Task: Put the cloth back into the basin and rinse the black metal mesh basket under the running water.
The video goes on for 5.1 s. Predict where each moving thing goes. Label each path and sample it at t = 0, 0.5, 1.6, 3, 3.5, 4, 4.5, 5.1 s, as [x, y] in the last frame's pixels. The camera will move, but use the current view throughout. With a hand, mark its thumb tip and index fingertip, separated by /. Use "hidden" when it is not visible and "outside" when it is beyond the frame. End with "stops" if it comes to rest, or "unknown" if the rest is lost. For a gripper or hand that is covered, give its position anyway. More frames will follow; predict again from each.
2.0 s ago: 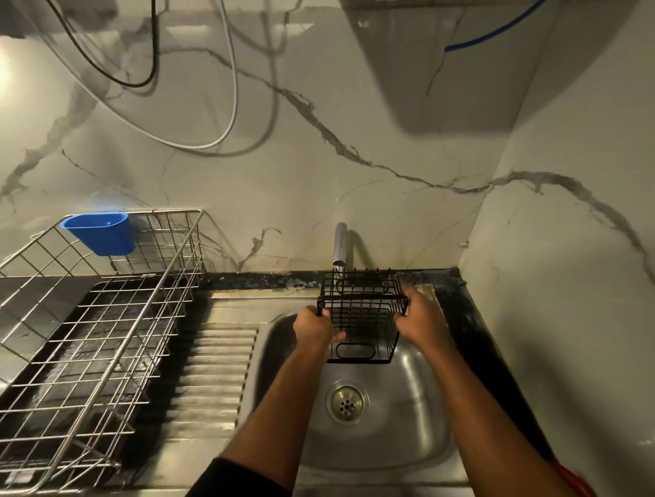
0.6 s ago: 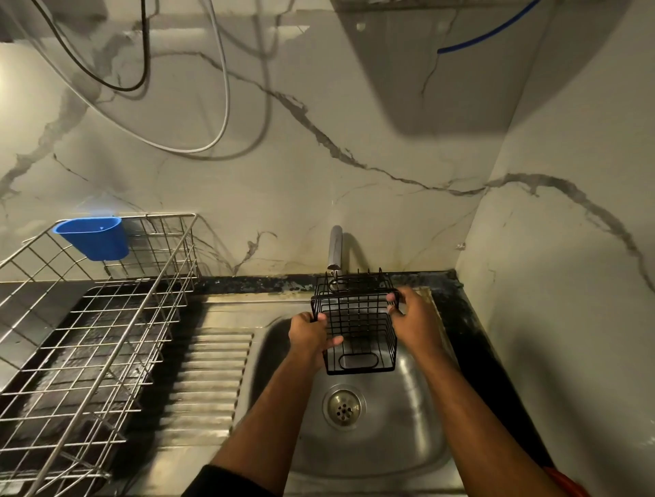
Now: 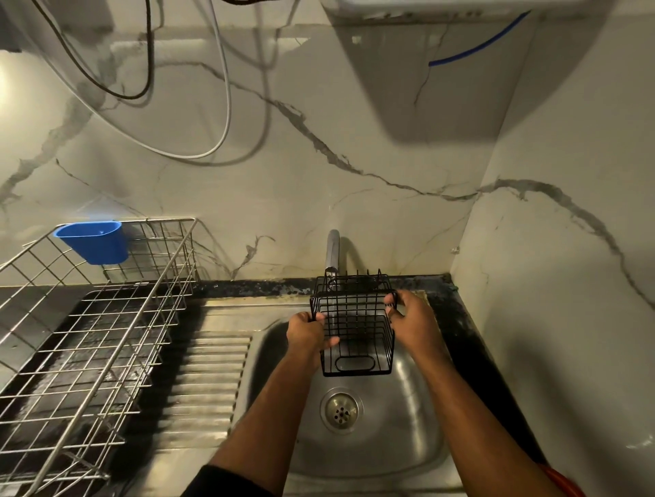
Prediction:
black wire mesh basket: [354, 323] [355, 321] [354, 317] [344, 318] [340, 317] [340, 318] [341, 322] [344, 323]
left hand: [321, 321]/[318, 314] [322, 321]/[322, 316] [321, 322]/[324, 318] [309, 318]/[310, 313] [308, 321]/[311, 312] [306, 318]/[309, 311] [309, 322]/[308, 314] [309, 323]/[305, 314]
right hand: [389, 307]/[387, 299] [389, 311]/[387, 306] [393, 311]/[392, 300] [381, 308]/[378, 302] [379, 304]/[375, 299] [375, 294]/[376, 297] [378, 294]/[380, 300] [381, 295]/[383, 298]

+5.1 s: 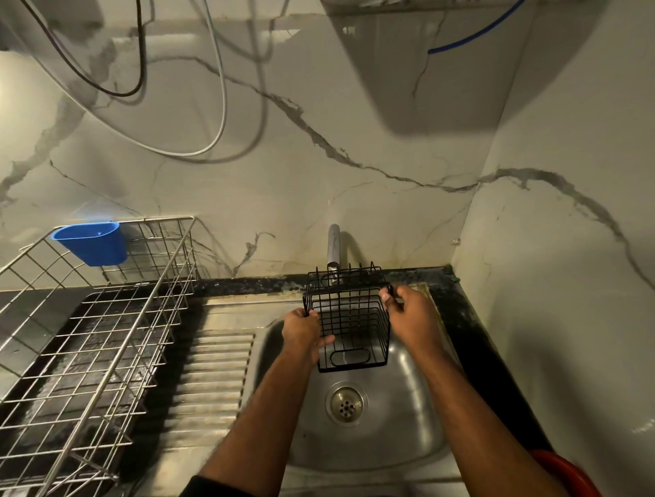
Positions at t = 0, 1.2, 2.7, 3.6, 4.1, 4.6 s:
black wire mesh basket: [347, 318] [343, 317] [335, 314] stops
right hand: [384, 289]/[386, 292] [378, 294]/[380, 296] [369, 290]/[371, 292] stops

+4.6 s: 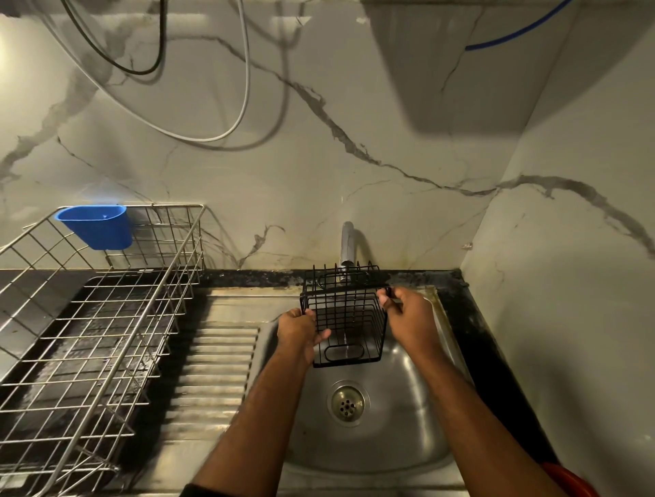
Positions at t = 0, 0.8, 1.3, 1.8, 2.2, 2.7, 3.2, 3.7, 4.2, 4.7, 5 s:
left hand: [312, 318]/[309, 312] [306, 317]/[304, 312] [305, 315]/[299, 311] [304, 315]/[301, 311] [302, 315]/[298, 312] [300, 313]/[296, 309] [301, 313]/[296, 309] [304, 314]/[299, 310] [306, 317]/[307, 314] stops

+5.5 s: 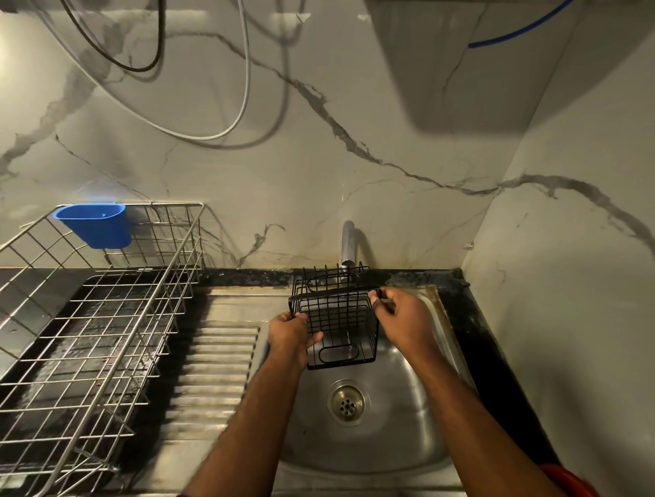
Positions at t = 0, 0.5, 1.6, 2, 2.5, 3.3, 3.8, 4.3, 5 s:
black wire mesh basket: [334, 316] [330, 316] [327, 317] [326, 317] [324, 319] [321, 319] stops
left hand: [302, 318]/[301, 314] [298, 321]/[299, 316] [295, 320]/[296, 316] [293, 321]/[294, 315] [291, 321]/[292, 318] [288, 319]/[289, 316] [289, 320]/[286, 316] [285, 320]/[281, 317] [289, 336]/[281, 327]
right hand: [374, 294]/[376, 290] [369, 293]/[372, 290] [364, 293]/[367, 290] [365, 295]/[366, 294] [362, 297]/[364, 294] [359, 297]/[360, 292] [359, 296]/[359, 293] [356, 296]/[354, 292] [355, 292]/[350, 290]

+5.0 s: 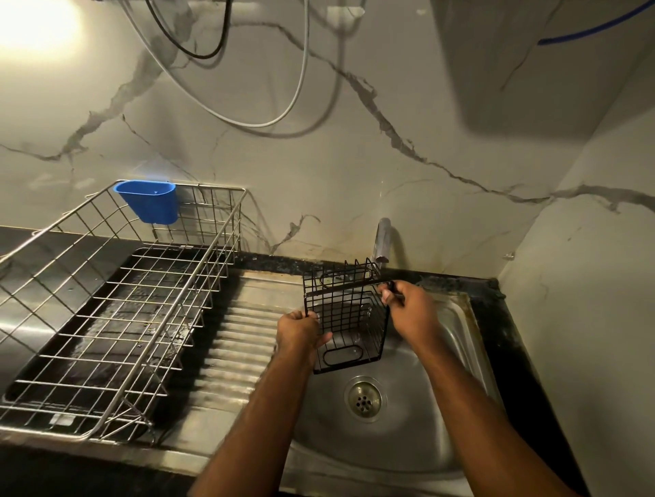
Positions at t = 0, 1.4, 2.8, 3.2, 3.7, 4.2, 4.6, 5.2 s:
black wire mesh basket: [346, 315] [403, 326] [393, 323] [388, 320] [389, 324] [400, 327] [382, 324] [386, 331]
left hand: [316, 324]/[309, 315] [376, 309]/[368, 307] [362, 305]/[359, 306] [358, 302]/[354, 304] [335, 284]/[361, 312] [388, 338]/[382, 326] [382, 384]/[373, 323] [383, 381]/[367, 342]
right hand: [386, 289]/[382, 286] [446, 308]/[447, 308] [442, 305]/[440, 307] [435, 298]/[433, 299] [432, 301]/[428, 305] [448, 293]/[425, 307] [394, 335]/[401, 321] [404, 335]/[410, 325]

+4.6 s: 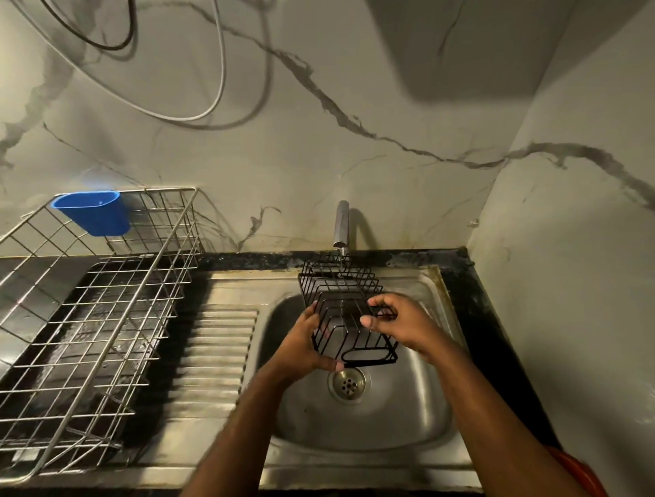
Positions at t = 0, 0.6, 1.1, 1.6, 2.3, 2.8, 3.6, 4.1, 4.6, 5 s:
black wire mesh basket: [347, 310] [352, 316] [351, 308] [351, 302] [341, 309] [342, 318] [362, 322] [379, 322] stops
left hand: [350, 371]/[339, 309] [353, 366]/[336, 329] [336, 305]/[328, 309] [341, 316]/[343, 306] [321, 298]/[339, 301] [320, 297]/[334, 305] [346, 310]/[354, 314] [354, 311]/[363, 315] [348, 306]/[359, 309] [347, 306]/[359, 310]
right hand: [358, 320]/[367, 304] [370, 318]/[375, 307] [379, 316]/[395, 304] [389, 319]/[389, 291] [332, 307]/[331, 278] [363, 290]/[376, 297] [382, 301]/[392, 286] [402, 315]/[411, 296] stops

